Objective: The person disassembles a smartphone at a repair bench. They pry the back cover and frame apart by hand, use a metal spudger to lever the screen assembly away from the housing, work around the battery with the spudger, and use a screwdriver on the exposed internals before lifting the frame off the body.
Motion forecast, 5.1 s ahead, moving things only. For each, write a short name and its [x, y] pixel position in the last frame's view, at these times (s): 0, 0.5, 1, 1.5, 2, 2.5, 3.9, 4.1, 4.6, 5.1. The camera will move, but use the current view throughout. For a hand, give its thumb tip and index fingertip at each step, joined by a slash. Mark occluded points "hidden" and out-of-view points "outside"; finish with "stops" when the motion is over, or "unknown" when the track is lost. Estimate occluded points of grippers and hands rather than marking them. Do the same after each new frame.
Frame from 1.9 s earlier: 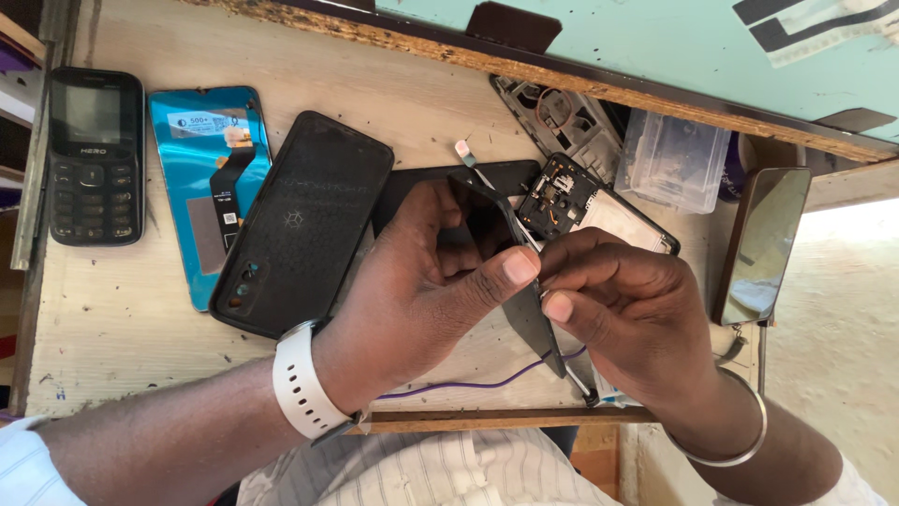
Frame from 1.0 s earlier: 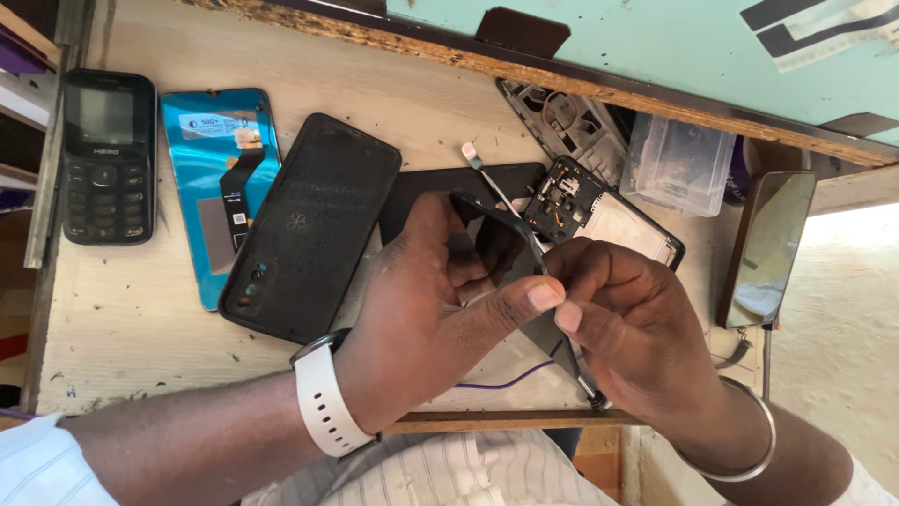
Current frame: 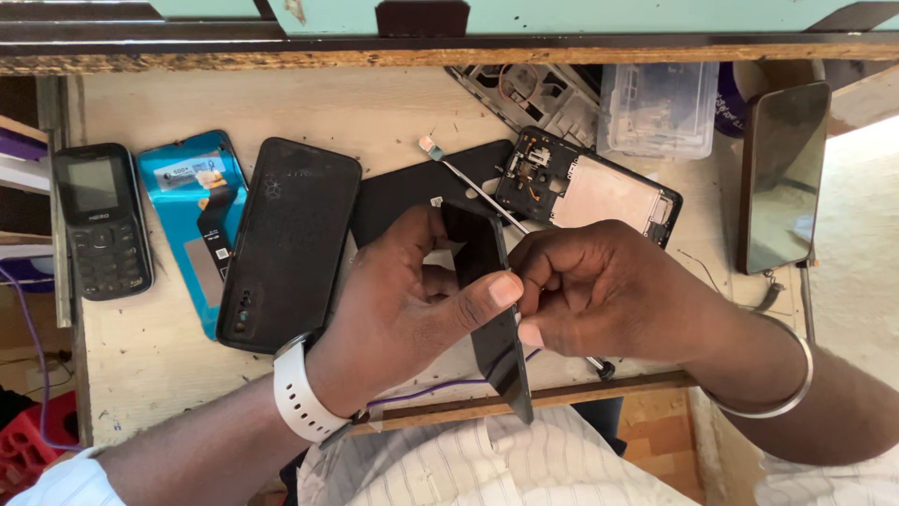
smartphone body with exposed battery: [494, 309] [481, 316] [482, 315] [482, 315] [482, 313] [483, 313] [474, 252] [496, 258] [493, 276] [493, 306]
left hand: [506, 287]/[481, 244] [511, 299]/[480, 249] [515, 297]/[482, 249] [520, 293]/[481, 248] [521, 293]/[483, 251] [523, 293]/[483, 252] [477, 246]/[441, 190] [467, 262]/[432, 149] [463, 283]/[445, 242] [479, 325]/[468, 291]
right hand: [533, 334]/[533, 320] [527, 342]/[526, 329] [525, 337]/[523, 327] [526, 336]/[523, 323] [527, 333]/[517, 322] [524, 335]/[515, 324] [500, 292]/[517, 247] [529, 278]/[535, 247] [521, 297]/[550, 264] [536, 302]/[527, 295]

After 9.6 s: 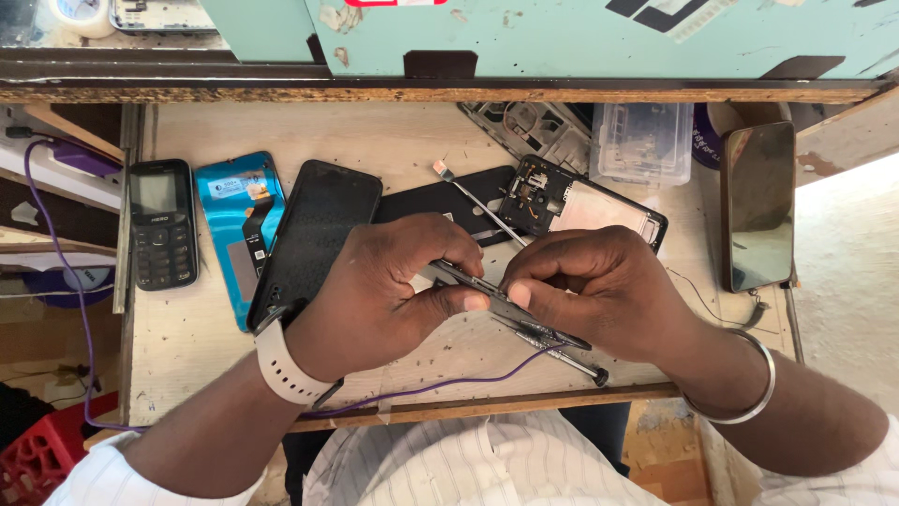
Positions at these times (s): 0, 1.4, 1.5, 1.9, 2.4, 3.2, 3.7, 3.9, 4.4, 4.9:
smartphone body with exposed battery: [503, 302] [510, 306] [510, 305] [484, 261] [481, 251] [457, 243] [439, 226] [430, 232] [431, 241] [423, 237]
black phone frame with silver plate: [583, 209] [583, 209] [583, 209] [583, 209] [583, 209] [583, 209] [576, 216] [569, 218] [560, 227] [556, 226]
left hand: [489, 306]/[470, 271] [486, 307]/[469, 274] [485, 306]/[468, 273] [444, 226]/[439, 227] [430, 203]/[427, 173] [397, 192]/[453, 196] [343, 146]/[415, 161] [355, 156]/[419, 171] [399, 177]/[438, 193] [435, 217]/[383, 135]
right hand: [516, 294]/[515, 296] [516, 297]/[511, 300] [516, 300]/[508, 296] [521, 286]/[514, 261] [529, 267]/[529, 245] [598, 203]/[636, 153] [610, 275]/[669, 206] [607, 271]/[662, 206] [627, 234]/[649, 224] [646, 247]/[661, 232]

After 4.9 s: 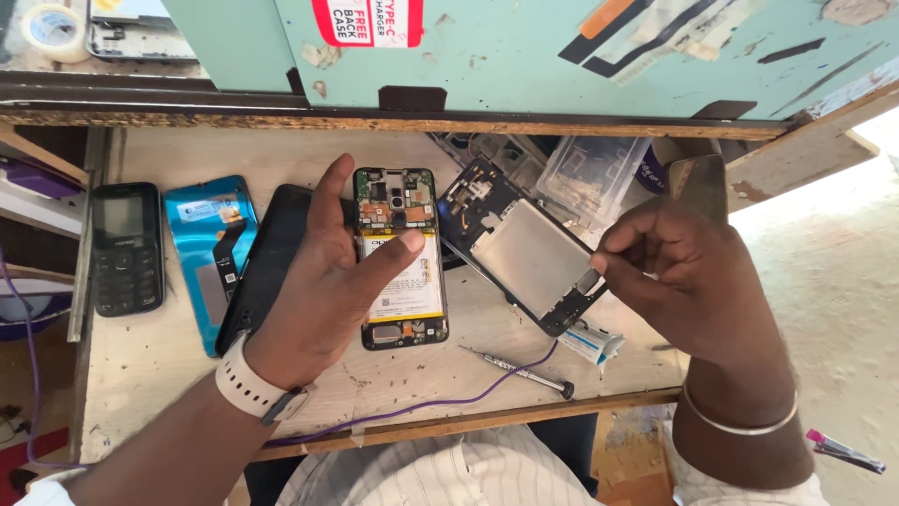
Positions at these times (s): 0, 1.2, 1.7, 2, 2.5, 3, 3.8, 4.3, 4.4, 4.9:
smartphone body with exposed battery: [400, 259] [409, 278] [430, 250] [430, 250] [430, 250] [430, 250] [430, 250] [430, 250] [430, 250] [424, 280]
black phone frame with silver plate: [521, 249] [445, 221] [409, 279] [421, 304] [429, 323] [431, 330] [434, 336] [438, 291] [464, 281] [509, 234]
left hand: [408, 240]/[357, 163] [350, 230]/[331, 159] [428, 272]/[373, 181] [435, 293]/[400, 201] [447, 310]/[414, 220] [455, 319]/[419, 229] [462, 326]/[431, 236] [425, 257]/[401, 194] [382, 224]/[376, 181] [452, 314]/[372, 219]
right hand: [602, 267]/[615, 253] [530, 251]/[545, 233] [473, 367]/[483, 322] [484, 335]/[483, 286] [476, 340]/[473, 298] [475, 332]/[476, 315] [478, 319]/[474, 314] [478, 335]/[466, 304] [499, 304]/[484, 281] [531, 267]/[506, 225]

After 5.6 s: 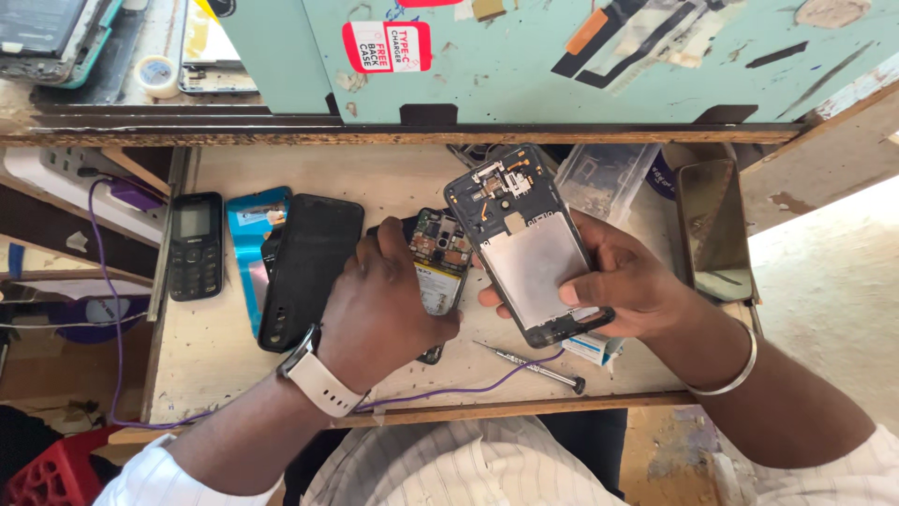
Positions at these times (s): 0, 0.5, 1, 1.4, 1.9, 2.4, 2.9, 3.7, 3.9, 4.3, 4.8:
smartphone body with exposed battery: [437, 281] [435, 278] [409, 252] [416, 266] [407, 265] [431, 274] [438, 279] [433, 275] [436, 279] [471, 318] [475, 366]
black phone frame with silver plate: [530, 246] [569, 227] [547, 232] [520, 229] [515, 239] [482, 266] [475, 271] [467, 271] [465, 271] [488, 319] [490, 370]
left hand: [451, 318]/[396, 237] [442, 288]/[436, 265] [407, 211]/[463, 221] [407, 213]/[451, 219] [393, 206]/[447, 214] [422, 221]/[471, 223] [437, 234]/[478, 230] [421, 227]/[486, 243] [446, 232]/[480, 266] [474, 269]/[463, 328] [489, 312]/[475, 371]
right hand: [564, 292]/[509, 225] [623, 289]/[528, 208] [564, 286]/[537, 206] [518, 301]/[530, 230] [515, 299]/[520, 229] [485, 335]/[493, 246] [477, 344]/[478, 246] [467, 375]/[478, 249] [466, 374]/[471, 251] [550, 234]/[526, 228] [535, 263]/[520, 301]

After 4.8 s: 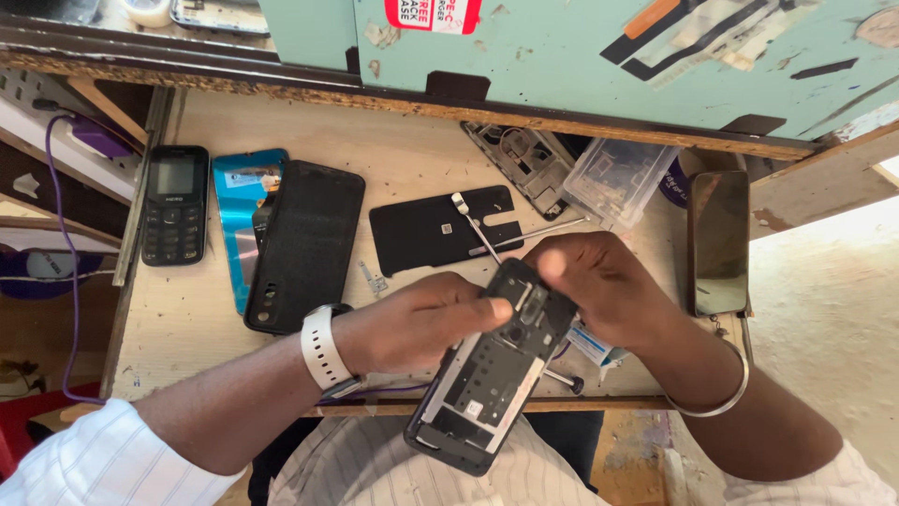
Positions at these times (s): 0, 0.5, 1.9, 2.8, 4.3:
smartphone body with exposed battery: [492, 365] [488, 362] [467, 274] [464, 243] [493, 251]
black phone frame with silver plate: [492, 365] [488, 362] [467, 274] [464, 243] [493, 251]
left hand: [499, 307]/[476, 366] [499, 292]/[493, 355] [428, 215]/[482, 240] [406, 190]/[472, 212] [427, 228]/[468, 257]
right hand: [547, 259]/[525, 296] [555, 260]/[536, 306] [517, 311]/[539, 338] [534, 314]/[554, 344] [567, 258]/[556, 291]

